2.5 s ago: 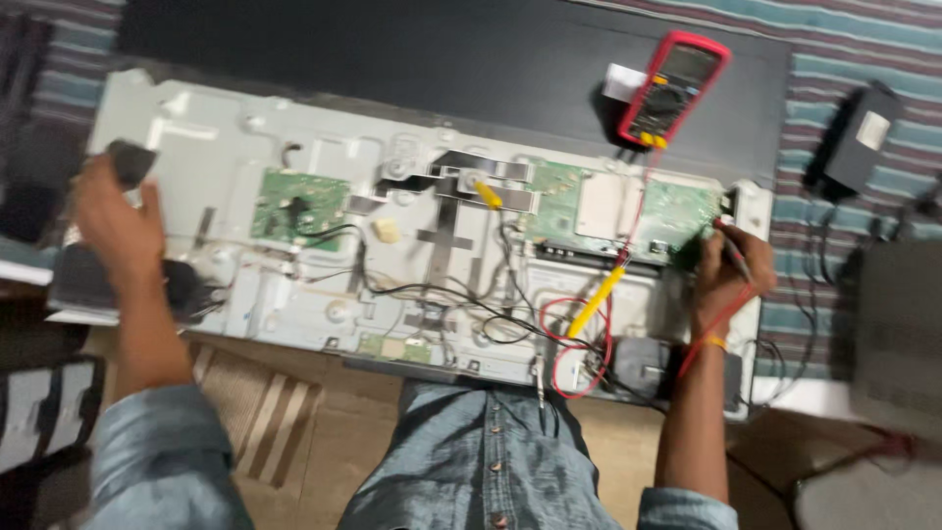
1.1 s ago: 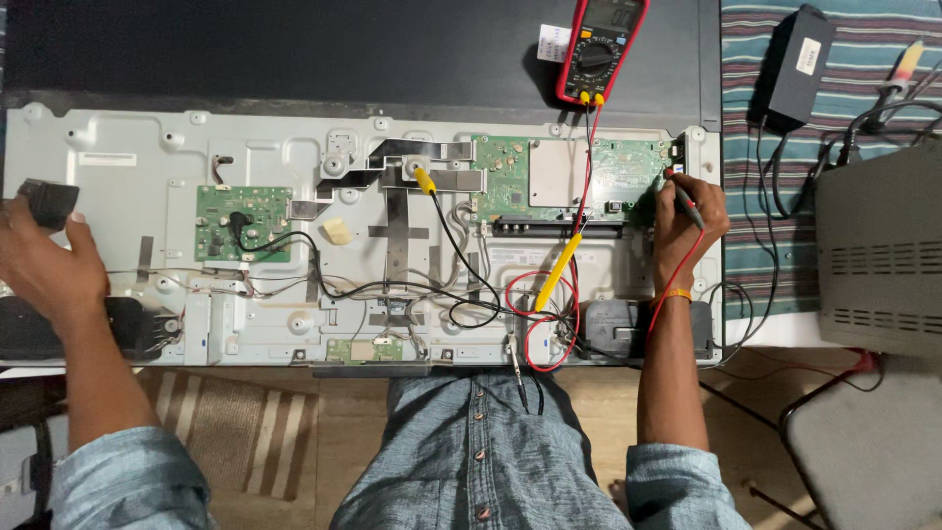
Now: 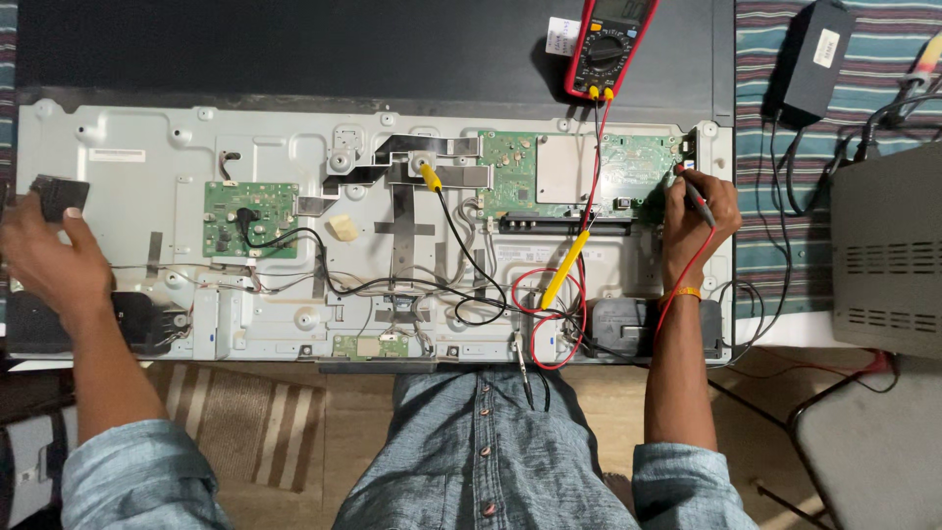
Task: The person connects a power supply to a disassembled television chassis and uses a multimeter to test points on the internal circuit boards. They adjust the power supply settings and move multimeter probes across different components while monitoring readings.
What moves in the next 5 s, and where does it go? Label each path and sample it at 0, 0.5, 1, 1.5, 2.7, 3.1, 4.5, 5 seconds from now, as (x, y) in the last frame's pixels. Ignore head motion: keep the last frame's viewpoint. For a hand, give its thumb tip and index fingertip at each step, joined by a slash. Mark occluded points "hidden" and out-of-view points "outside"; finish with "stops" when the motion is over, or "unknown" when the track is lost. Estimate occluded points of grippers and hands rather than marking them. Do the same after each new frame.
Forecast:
red multimeter probe: (698, 200) (696, 198) (696, 200) (698, 197) (705, 187) (697, 185) (728, 202) (703, 192)
left hand: (72, 235)/(37, 213) (70, 234)/(34, 215) (69, 235)/(34, 214) (68, 229)/(34, 211) (185, 257)/(168, 248) (220, 281)/(213, 274) unknown
right hand: (683, 178)/(687, 174) (681, 178)/(687, 172) (680, 179)/(685, 174) (682, 178)/(687, 174) (682, 184)/(684, 170) (688, 210)/(687, 197) (710, 182)/(715, 168) (690, 174)/(697, 165)

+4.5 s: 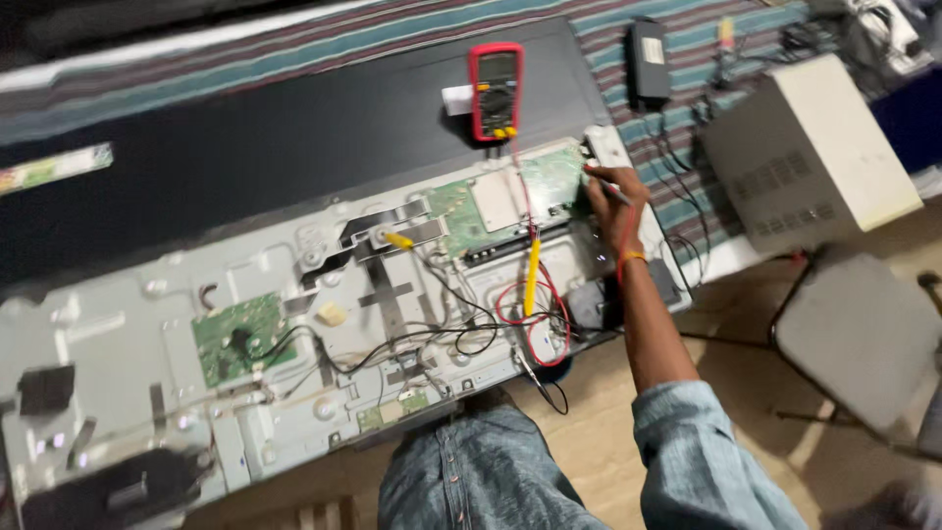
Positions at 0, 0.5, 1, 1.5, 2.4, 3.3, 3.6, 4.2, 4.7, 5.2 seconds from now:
black smartphone: hidden hidden hidden (379, 460) (389, 395) (392, 393) (411, 400) (422, 399) (418, 400) (407, 394)
red multimeter probe: (614, 191) (594, 192) (587, 189) (588, 187) (577, 164) (584, 166) (582, 162) (580, 164) (581, 167) (586, 177)
right hand: (594, 183)/(592, 171) (578, 183)/(579, 174) (576, 181)/(579, 174) (574, 178)/(581, 172) (564, 167)/(561, 159) (575, 168)/(567, 157) (574, 166)/(568, 159) (568, 166)/(564, 155) (568, 166)/(566, 160) (570, 172)/(572, 165)

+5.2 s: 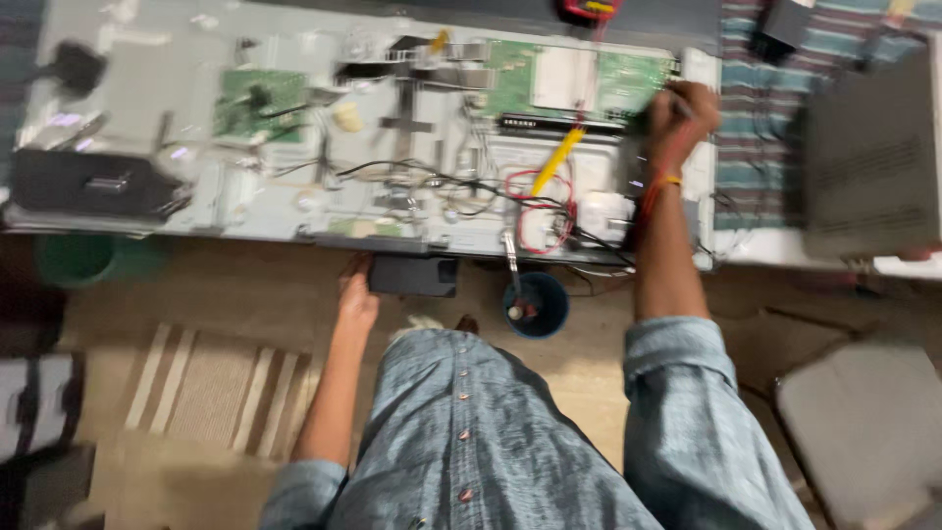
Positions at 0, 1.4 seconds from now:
black smartphone: (414, 275) (389, 270)
left hand: (369, 255)/(369, 246) (341, 252)/(346, 247)

